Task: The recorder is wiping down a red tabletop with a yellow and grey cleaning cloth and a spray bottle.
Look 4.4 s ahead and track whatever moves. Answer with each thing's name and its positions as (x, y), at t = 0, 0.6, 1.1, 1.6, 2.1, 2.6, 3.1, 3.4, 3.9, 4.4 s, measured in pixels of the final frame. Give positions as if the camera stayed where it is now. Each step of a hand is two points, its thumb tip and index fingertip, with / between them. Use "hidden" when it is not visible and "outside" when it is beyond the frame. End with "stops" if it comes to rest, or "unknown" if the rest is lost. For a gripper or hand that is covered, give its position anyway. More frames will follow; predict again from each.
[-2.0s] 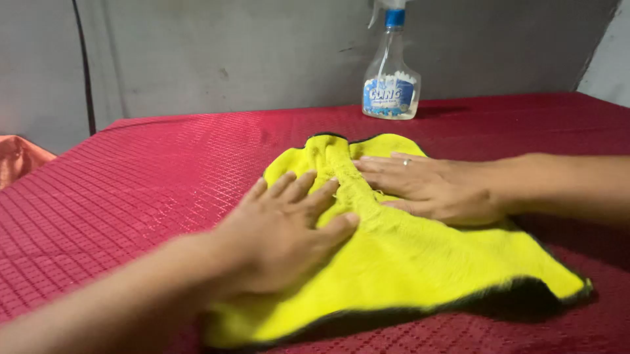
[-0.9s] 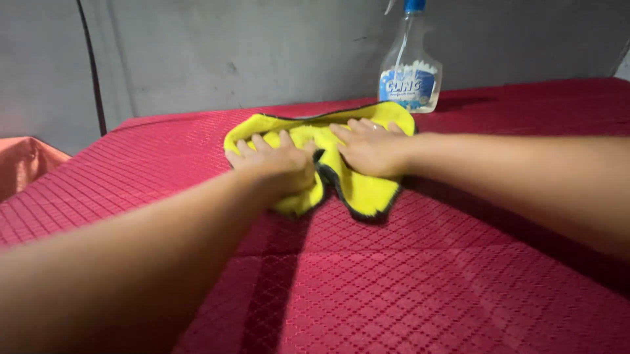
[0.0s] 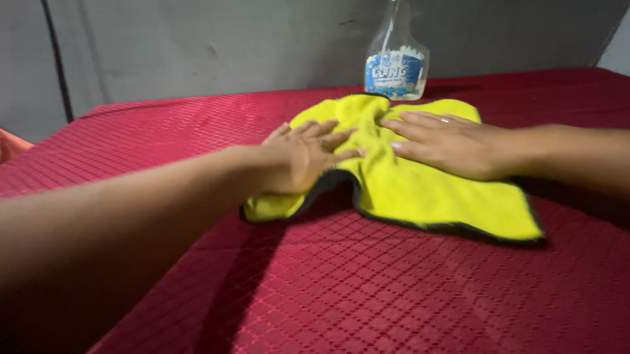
yellow and grey cleaning cloth: (376, 165) (364, 163) (377, 201) (327, 116) (346, 158) (369, 201) (325, 131) (315, 128) (357, 198) (363, 182)
left hand: (323, 169)/(364, 148) (345, 159)/(344, 143) (347, 198)/(351, 160) (311, 128)/(313, 99) (327, 150)/(304, 130) (334, 201)/(335, 162) (307, 143)/(309, 112) (305, 126)/(285, 107) (332, 196)/(321, 169) (333, 178)/(339, 150)
right hand: (404, 148)/(391, 119) (370, 164)/(368, 133) (416, 193)/(384, 157) (346, 112)/(337, 97) (362, 153)/(344, 128) (410, 197)/(375, 163) (343, 130)/(328, 111) (329, 127)/(321, 110) (370, 187)/(350, 158) (390, 170)/(362, 139)

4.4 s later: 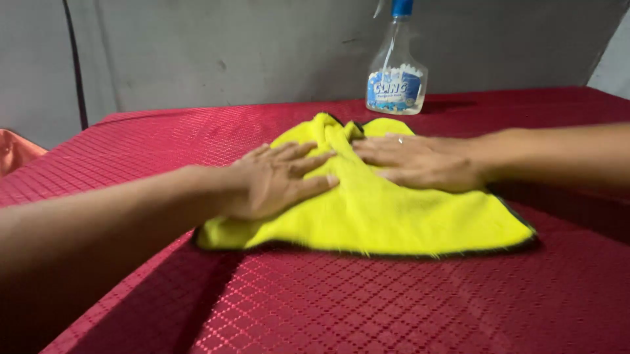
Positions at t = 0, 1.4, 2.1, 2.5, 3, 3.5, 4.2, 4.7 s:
yellow and grey cleaning cloth: (358, 190) (380, 222) (329, 151) (342, 193) (463, 190) (365, 177) (311, 177) (480, 166)
left hand: (328, 186)/(335, 158) (355, 204)/(332, 172) (311, 153)/(303, 131) (324, 195)/(312, 166) (444, 179)/(418, 154) (336, 191)/(344, 161) (294, 167)/(264, 149) (460, 163)/(436, 140)
right hand: (385, 178)/(359, 147) (393, 203)/(367, 167) (334, 147)/(328, 126) (361, 190)/(348, 158) (487, 182)/(466, 156) (382, 176)/(368, 141) (342, 179)/(321, 154) (493, 171)/(476, 142)

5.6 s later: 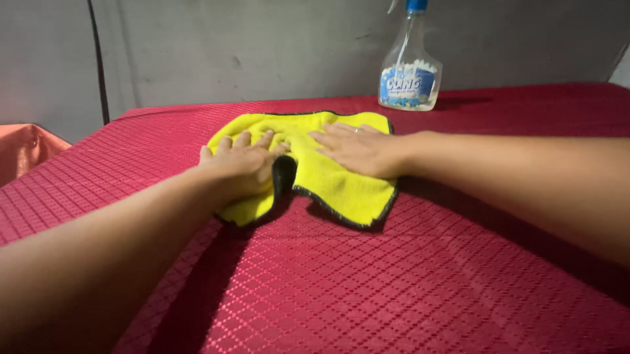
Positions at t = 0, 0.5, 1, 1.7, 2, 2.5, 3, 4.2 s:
yellow and grey cleaning cloth: (303, 162) (385, 150) (488, 205) (315, 179) (316, 141) (432, 188) (382, 218) (366, 189)
left hand: (270, 175)/(284, 143) (368, 133)/(346, 115) (469, 203)/(439, 164) (293, 166)/(275, 142) (288, 142)/(300, 123) (403, 197)/(417, 160) (347, 219)/(345, 193) (349, 196)/(343, 165)
right hand: (328, 161)/(312, 140) (411, 150)/(397, 126) (502, 239)/(493, 156) (344, 174)/(326, 150) (351, 146)/(331, 131) (463, 195)/(446, 161) (421, 225)/(384, 182) (398, 197)/(376, 165)

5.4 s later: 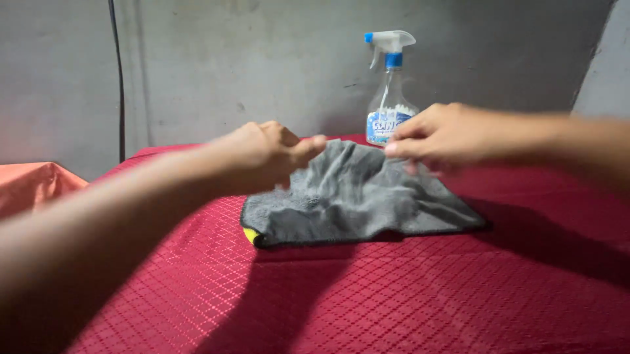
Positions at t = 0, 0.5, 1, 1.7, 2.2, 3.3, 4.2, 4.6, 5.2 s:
yellow and grey cleaning cloth: (349, 199) (343, 182) (330, 149) (356, 212) (333, 170) (375, 215) (322, 156) (309, 150) (338, 217)
left hand: (326, 152)/(300, 183) (329, 197)/(345, 183) (330, 150)/(307, 131) (358, 208)/(330, 176) (325, 188)/(338, 172) (375, 217)/(356, 190) (312, 174)/(323, 156) (305, 153)/(283, 138) (326, 225)/(331, 206)
right hand: (391, 160)/(393, 162) (360, 186)/(356, 161) (340, 156)/(338, 136) (385, 223)/(366, 195) (347, 177)/(337, 152) (403, 231)/(384, 206) (336, 163)/(327, 141) (319, 161)/(320, 141) (361, 223)/(343, 190)

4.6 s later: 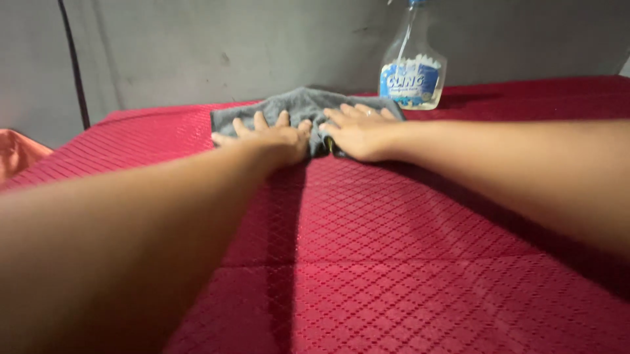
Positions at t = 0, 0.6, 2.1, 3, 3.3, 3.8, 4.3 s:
yellow and grey cleaning cloth: (313, 123) (343, 190) (350, 190) (318, 123) (338, 161) (362, 181) (334, 105)
left hand: (309, 125)/(287, 111) (332, 198)/(336, 179) (339, 194)/(337, 172) (315, 125)/(293, 113) (333, 165)/(311, 144) (352, 192)/(346, 159) (323, 127)/(335, 111)
right hand: (324, 133)/(325, 113) (367, 196)/(349, 163) (383, 198)/(360, 170) (330, 132)/(329, 114) (359, 172)/(347, 151) (398, 195)/(367, 160) (352, 120)/(343, 100)

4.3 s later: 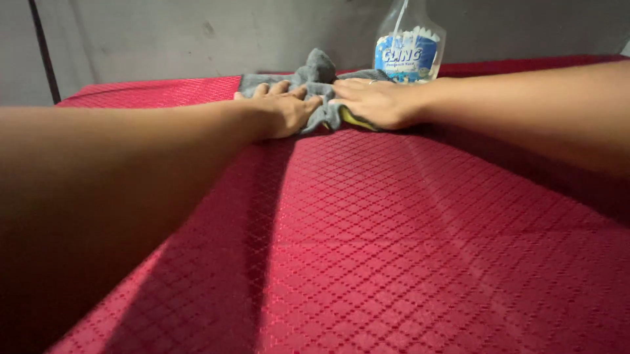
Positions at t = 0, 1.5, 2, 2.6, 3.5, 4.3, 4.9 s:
yellow and grey cleaning cloth: (325, 96) (355, 120) (364, 186) (325, 135) (332, 173) (317, 118) (323, 149)
left hand: (314, 118)/(326, 102) (353, 135)/(351, 115) (356, 199)/(352, 176) (306, 159)/(326, 139) (329, 182)/(307, 155) (307, 139)/(320, 121) (314, 154)/(290, 134)
right hand: (343, 111)/(333, 92) (364, 134)/(368, 113) (397, 198)/(377, 171) (343, 144)/(330, 118) (353, 181)/(345, 151) (330, 131)/(324, 107) (343, 165)/(331, 147)

